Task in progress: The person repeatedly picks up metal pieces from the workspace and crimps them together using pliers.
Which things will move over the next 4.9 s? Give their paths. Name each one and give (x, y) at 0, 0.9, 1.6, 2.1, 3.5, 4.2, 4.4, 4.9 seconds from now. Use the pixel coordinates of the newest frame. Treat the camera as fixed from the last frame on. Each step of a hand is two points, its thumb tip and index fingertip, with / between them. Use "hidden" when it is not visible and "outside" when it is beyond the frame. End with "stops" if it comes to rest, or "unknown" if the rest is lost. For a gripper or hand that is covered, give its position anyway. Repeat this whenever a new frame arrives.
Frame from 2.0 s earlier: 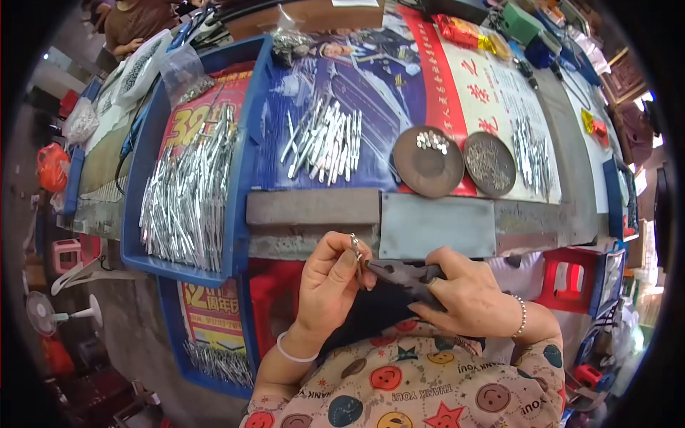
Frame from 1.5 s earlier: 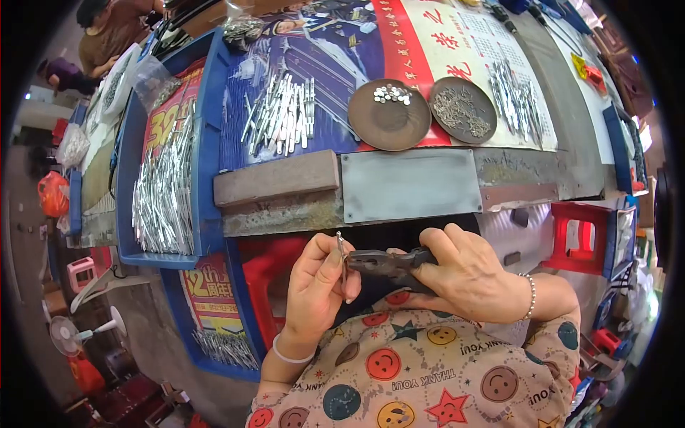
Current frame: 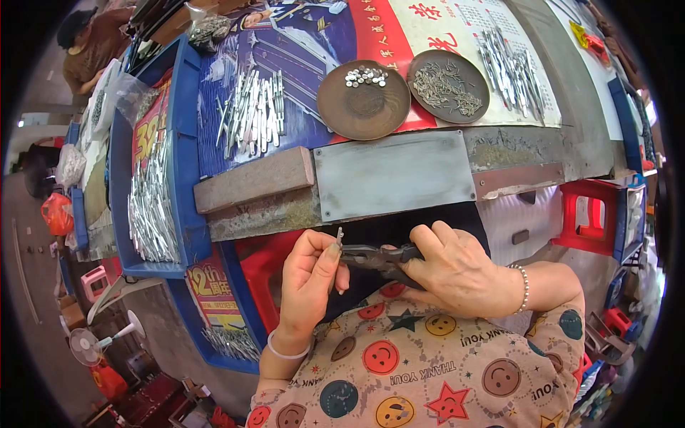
dark pliers: (385, 259) (386, 279) (358, 289) (392, 274) (371, 216) (334, 197) (307, 182) (371, 243)
slim silver metal piece: hidden hidden hidden hidden (268, 164) (275, 171) (280, 188) (292, 230)
left hand: (333, 246)/(337, 249) (236, 303)/(237, 302) (223, 345)/(222, 341) (212, 119)/(213, 110) (269, 175)/(263, 162) (272, 171)/(269, 163) (271, 169)/(269, 163) (281, 229)/(293, 229)
right hand: (414, 299)/(417, 269) (406, 313)/(386, 295) (370, 320)/(362, 303) (398, 306)/(391, 290) (359, 260)/(374, 242) (329, 236)/(319, 207) (333, 222)/(340, 198) (390, 278)/(393, 254)

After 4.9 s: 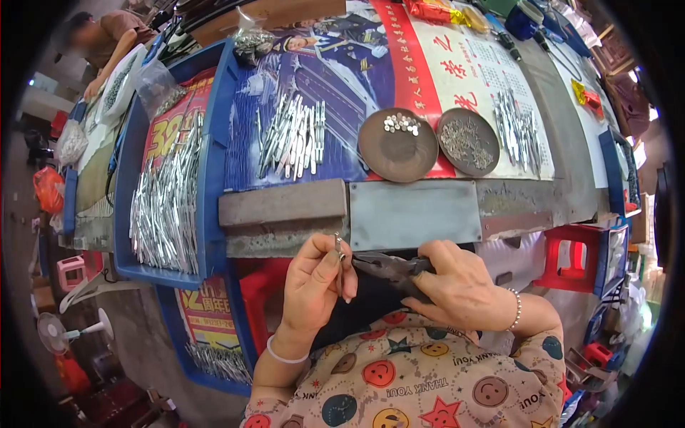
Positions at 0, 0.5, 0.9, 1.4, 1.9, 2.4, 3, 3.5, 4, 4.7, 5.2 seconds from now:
dark pliers: (398, 272) (406, 277) (406, 273) (405, 285) (398, 283) (396, 281) (391, 293) (384, 314) (362, 328) (396, 308) (398, 294)
slim silver metal piece: (339, 255) (366, 266) (371, 260) (356, 271) (359, 271) (360, 270) (355, 270) hidden hidden hidden hidden
slim silver metal piece: (259, 128) (259, 128) (259, 128) (259, 128) (259, 128) (259, 128) (259, 128) (259, 128) (259, 128) (259, 128) (269, 140)
left hand: (330, 253)/(338, 254) (358, 267)/(363, 266) (367, 260)/(369, 261) (355, 259)/(357, 262) (355, 268)/(358, 270) (358, 266)/(358, 269) (354, 268)/(355, 270) (225, 340)/(227, 338) (226, 371)/(226, 370) (264, 148)/(262, 136) (251, 125)/(246, 108)
right hand: (413, 303)/(418, 282) (431, 314)/(430, 287) (435, 299)/(433, 281) (422, 323)/(419, 292) (425, 310)/(428, 293) (429, 301)/(429, 290) (419, 330)/(411, 316) (407, 336)/(394, 328) (374, 353)/(372, 341) (405, 337)/(400, 326) (410, 321)/(414, 310)

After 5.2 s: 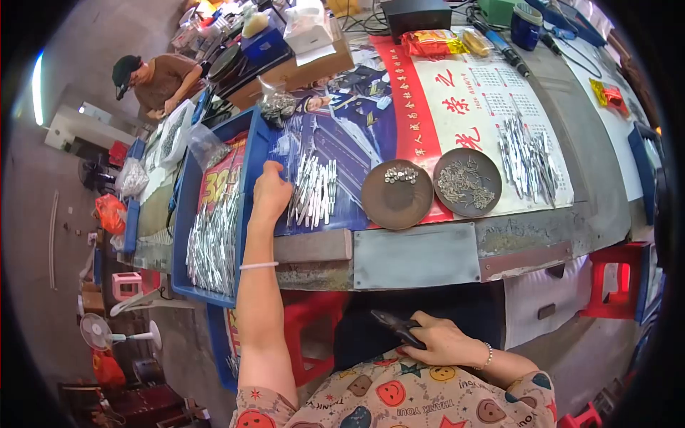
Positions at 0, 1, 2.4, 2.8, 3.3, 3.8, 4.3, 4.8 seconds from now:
dark pliers: (399, 327) (372, 318) (364, 284) (378, 318) (394, 322) (395, 313) stops
slim silver metal piece: (290, 197) (304, 235) (302, 256) (329, 300) (354, 310) (358, 303) stops
left hand: (280, 182)/(275, 168) (298, 244)/(306, 229) (296, 260)/(296, 256) (317, 295)/(326, 297) (347, 302)/(355, 305) (354, 295)/(359, 299) (351, 293)/(356, 299) (351, 298)/(355, 304)
right hand: (406, 353)/(414, 343) (363, 345)/(366, 331) (364, 315)/(383, 303) (391, 350)/(397, 328) (411, 360)/(415, 330) (421, 344)/(421, 320) (404, 360)/(410, 336) (412, 346)/(419, 332)

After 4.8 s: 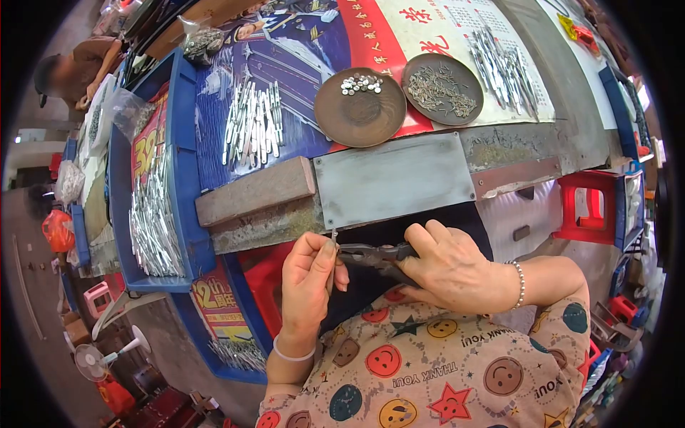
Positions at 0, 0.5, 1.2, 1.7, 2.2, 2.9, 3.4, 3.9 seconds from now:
dark pliers: (380, 258) (378, 260) (391, 285) (363, 301) (386, 314) stops
slim silver metal piece: (333, 250) (334, 251) (249, 297) hidden hidden hidden hidden hidden
left hand: (328, 243)/(334, 251) (330, 243)/(335, 252) (246, 302)/(251, 302) (239, 361)/(236, 359) unknown
right hand: (414, 289)/(420, 270) (418, 287)/(420, 274) (409, 320)/(416, 301) (381, 332)/(386, 315) (397, 351)/(403, 330) (403, 347)/(390, 324) (390, 348)/(403, 327) (393, 344)/(397, 323)

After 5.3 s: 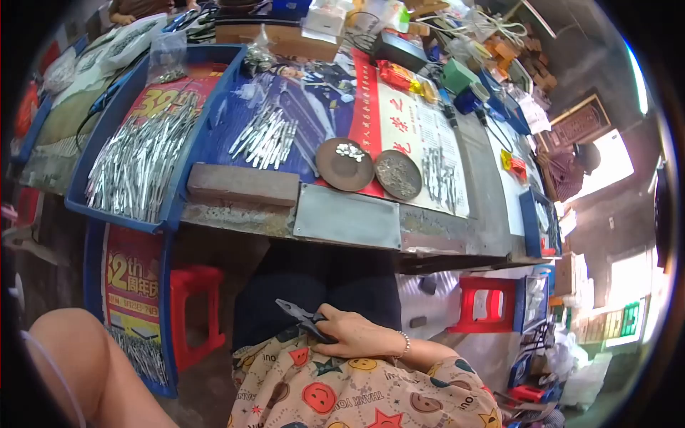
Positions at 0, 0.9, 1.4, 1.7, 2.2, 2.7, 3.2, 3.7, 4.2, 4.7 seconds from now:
dark pliers: (306, 320) (352, 288) (339, 283) (344, 283) (339, 280) (336, 281) (321, 289) (303, 285) (303, 284) (340, 251)
slim silver metal piece: hidden hidden hidden hidden hidden hidden (255, 124) (263, 159) (290, 164) (293, 165)
left hand: outside (260, 268)/(259, 262) (296, 316)/(293, 295) (262, 206)/(268, 195) (244, 121)/(242, 118) (243, 135)/(235, 135) (258, 112)/(252, 102) (260, 152)/(271, 136) (286, 167)/(294, 156) (289, 169)/(288, 164)
right hand: (319, 348)/(328, 335) (354, 318)/(341, 305) (344, 313)/(334, 303) (348, 312)/(339, 301) (345, 307)/(336, 297) (346, 307)/(337, 298) (332, 312)/(332, 307) (312, 308)/(316, 302) (309, 308)/(314, 302) (332, 278)/(333, 262)

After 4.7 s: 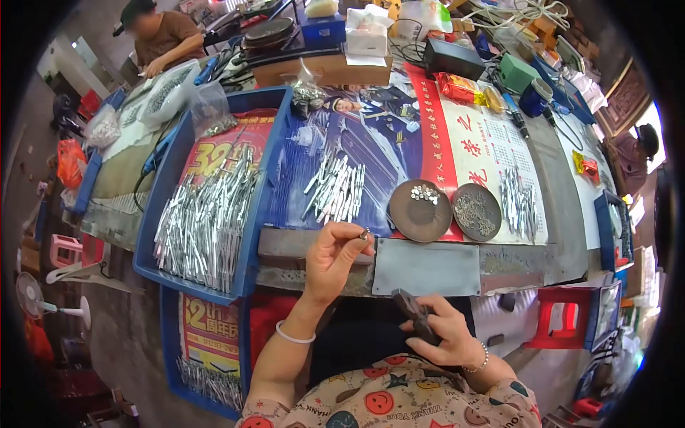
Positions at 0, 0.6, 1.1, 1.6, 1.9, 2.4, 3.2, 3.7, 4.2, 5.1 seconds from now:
dark pliers: (417, 317) (412, 261) (385, 255) (404, 320) (405, 330) (401, 331) (410, 337) (402, 328) stops
slim silver metal piece: (365, 236) (366, 242) (363, 268) (360, 293) (363, 311) (371, 317) (377, 311) (375, 312) (376, 312) (371, 315)
left hand: (361, 241)/(360, 235) (365, 245)/(366, 238) (359, 245)/(360, 240) (353, 291)/(359, 294) (355, 308)/(360, 311) (366, 312)/(372, 313) (374, 309)/(375, 313) (372, 309)/(373, 313) stops
right hand: (408, 343)/(409, 328) (409, 294)/(426, 276) (398, 286)/(413, 273) (411, 350)/(421, 329) (415, 361)/(422, 338) (419, 363)/(422, 339) (430, 375)/(425, 365) (425, 357)/(427, 338) (425, 350)/(429, 338) (418, 348)/(425, 339)

